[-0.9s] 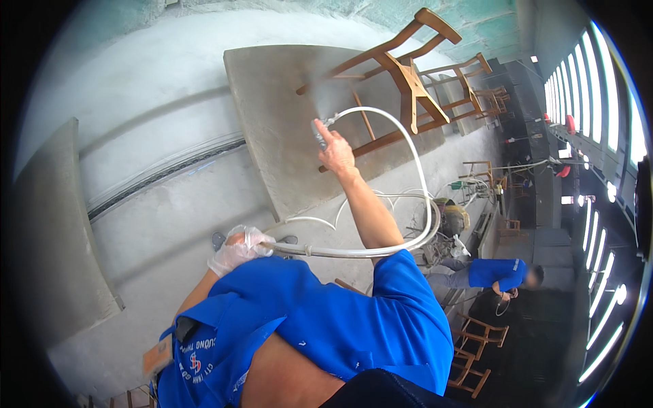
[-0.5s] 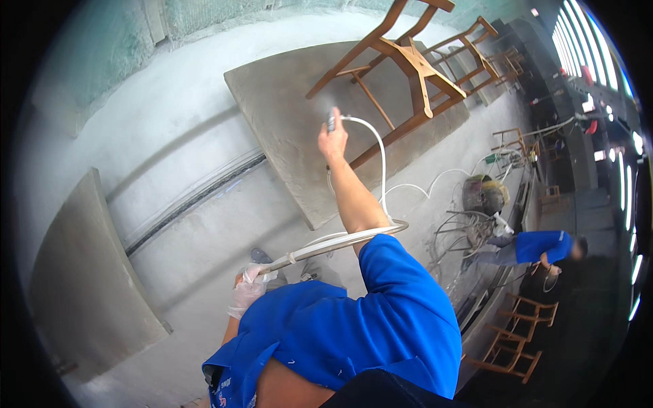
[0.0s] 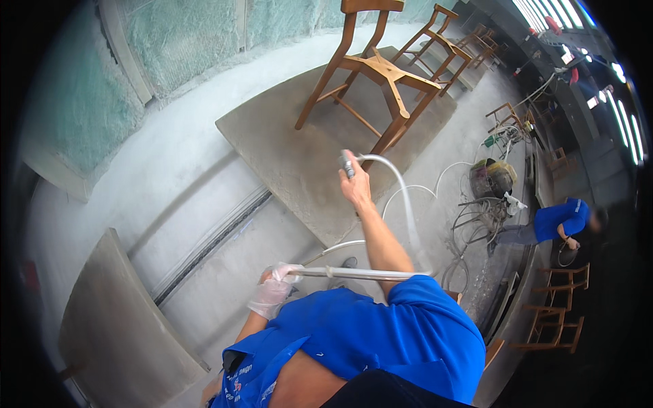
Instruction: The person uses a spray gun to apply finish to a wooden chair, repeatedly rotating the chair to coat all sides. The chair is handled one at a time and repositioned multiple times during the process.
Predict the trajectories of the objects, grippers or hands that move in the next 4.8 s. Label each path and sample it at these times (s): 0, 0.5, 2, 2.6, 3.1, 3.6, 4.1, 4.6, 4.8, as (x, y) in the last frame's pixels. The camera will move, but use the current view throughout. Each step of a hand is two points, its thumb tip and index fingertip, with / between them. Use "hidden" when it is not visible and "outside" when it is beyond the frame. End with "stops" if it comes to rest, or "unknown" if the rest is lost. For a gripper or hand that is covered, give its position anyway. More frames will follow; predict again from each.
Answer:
metal spray gun: (347, 165) (397, 112) (460, 70) outside outside (464, 27) (468, 47) (442, 77) (443, 76)
white and clear spray hoses: (362, 274) (443, 255) (489, 132) (476, 118) (477, 137) (483, 151) (474, 147) (479, 136) (479, 137)
left hand: (297, 277)/(300, 271) (365, 261)/(369, 253) (452, 154)/(453, 149) (458, 151)/(458, 146) (453, 172)/(448, 168) (455, 172)/(455, 165) (452, 172)/(452, 165) (465, 150)/(464, 144) (467, 152)/(465, 145)
right hand: (342, 170)/(349, 145) (410, 132)/(385, 103) (460, 76)/(458, 67) outside outside (462, 28)/(452, 16) (470, 42)/(465, 40) (441, 74)/(437, 74) (443, 73)/(439, 73)

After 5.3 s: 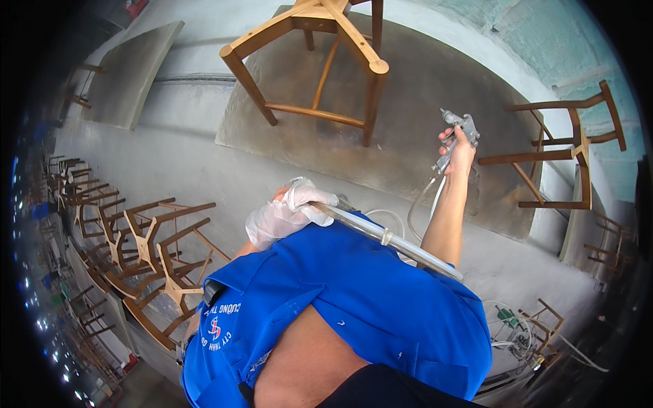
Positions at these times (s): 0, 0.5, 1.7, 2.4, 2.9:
metal spray gun: (459, 132) (455, 153) (350, 173) (523, 119) (419, 167)
white and clear spray hoses: (393, 241) (381, 238) (408, 224) (417, 257) (386, 229)
left hand: (324, 217)/(332, 203) (322, 217)/(327, 208) (315, 221)/(319, 214) (316, 217)/(320, 210) (313, 225)/(318, 220)
right hand: (457, 125)/(454, 122) (451, 147)/(453, 140) (354, 183)/(337, 159) (514, 136)/(517, 83) (420, 183)/(413, 156)

